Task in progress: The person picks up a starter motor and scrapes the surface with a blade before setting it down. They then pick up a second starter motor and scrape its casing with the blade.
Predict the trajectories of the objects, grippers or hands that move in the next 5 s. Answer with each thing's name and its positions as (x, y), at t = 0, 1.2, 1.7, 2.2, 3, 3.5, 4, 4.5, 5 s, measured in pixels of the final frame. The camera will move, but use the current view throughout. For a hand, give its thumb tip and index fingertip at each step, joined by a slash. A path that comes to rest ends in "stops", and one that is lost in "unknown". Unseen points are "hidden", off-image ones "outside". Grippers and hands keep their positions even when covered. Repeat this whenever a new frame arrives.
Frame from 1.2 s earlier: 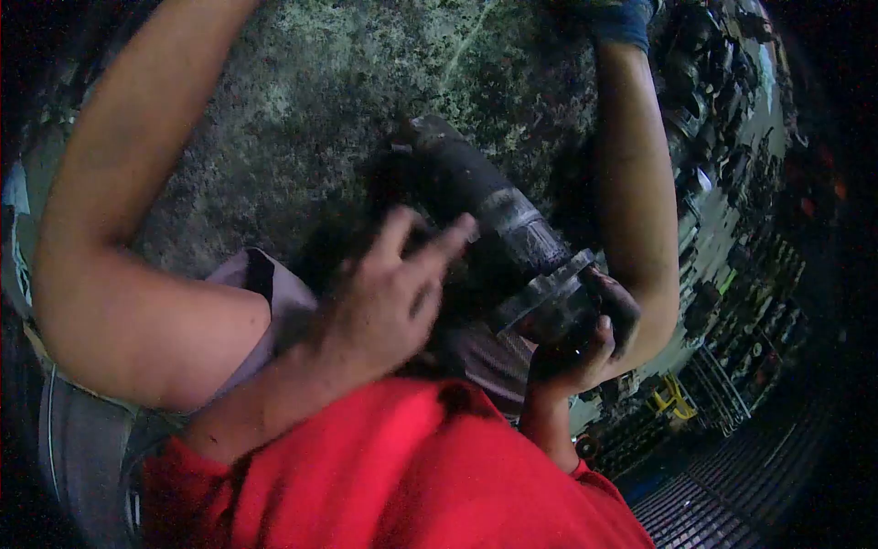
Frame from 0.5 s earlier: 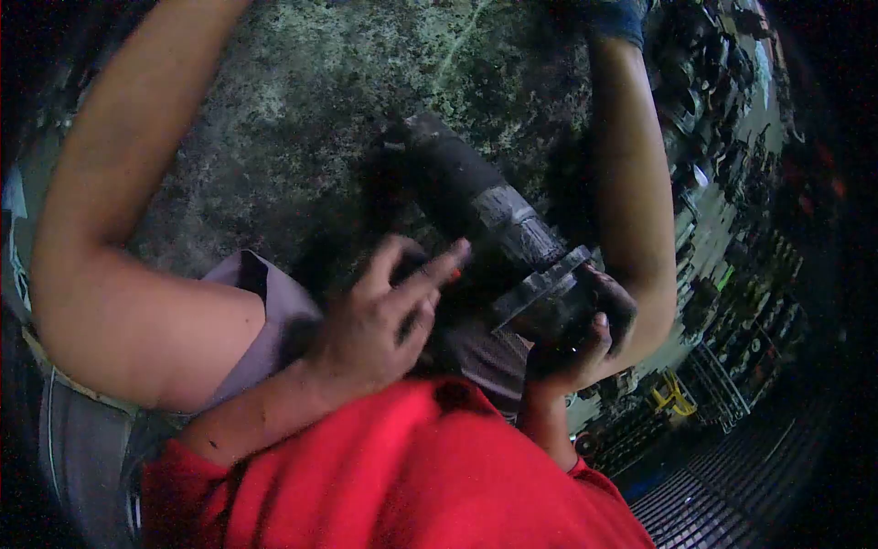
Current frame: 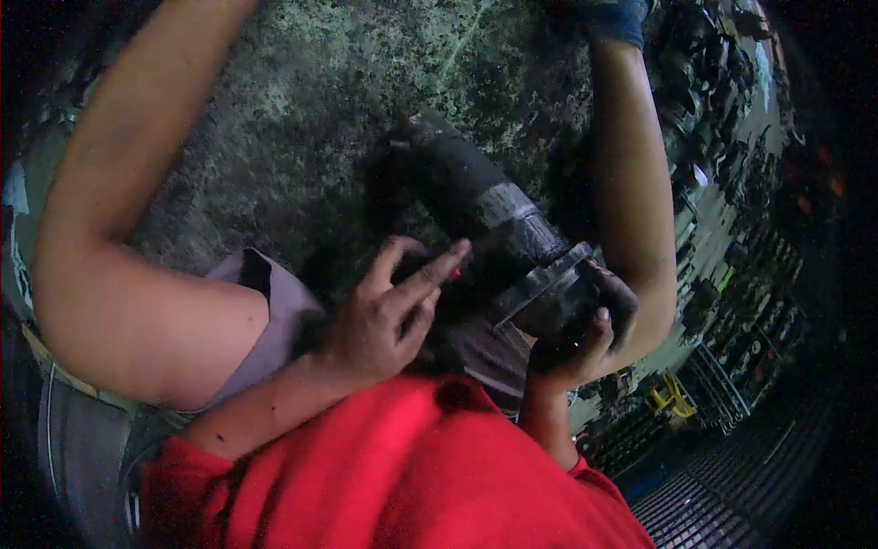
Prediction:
scraper blade with red handle: (460, 266) (472, 279) (474, 283) (458, 267) (464, 248) (447, 240) (446, 228) (445, 219) (441, 219)
left hand: (431, 297)/(464, 245) (440, 313)/(481, 254) (436, 311)/(477, 259) (438, 312)/(474, 256) (438, 293)/(479, 237) (436, 248)/(426, 233) (453, 228)/(424, 227) stops

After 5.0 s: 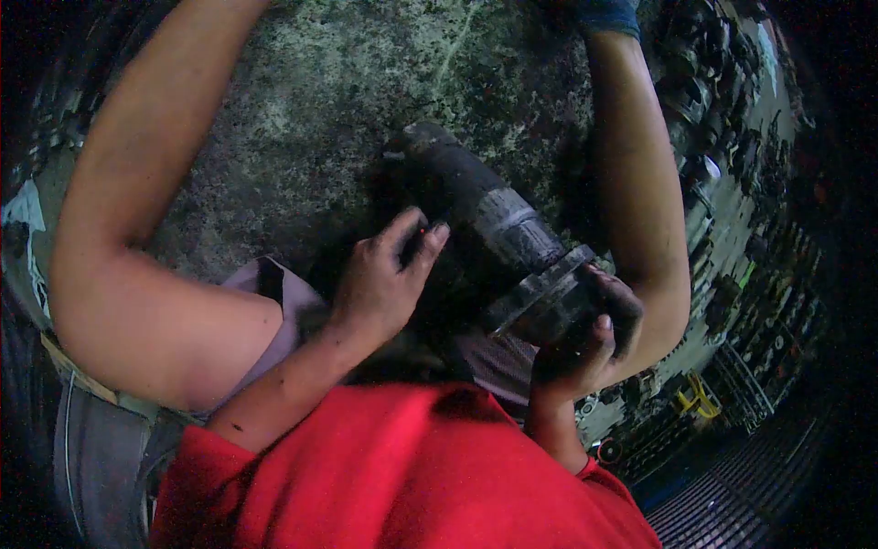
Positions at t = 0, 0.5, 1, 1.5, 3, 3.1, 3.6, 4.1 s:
scraper blade with red handle: (432, 224) (432, 228) (429, 225) (431, 225) (439, 218) (438, 219) (441, 217) (450, 212)
left hand: (446, 233)/(419, 232) (445, 236)/(421, 237) (439, 235)/(416, 231) (441, 229)/(416, 214) (445, 217)/(420, 210) (446, 223)/(418, 209) (450, 221)/(426, 214) (453, 211)/(433, 199)

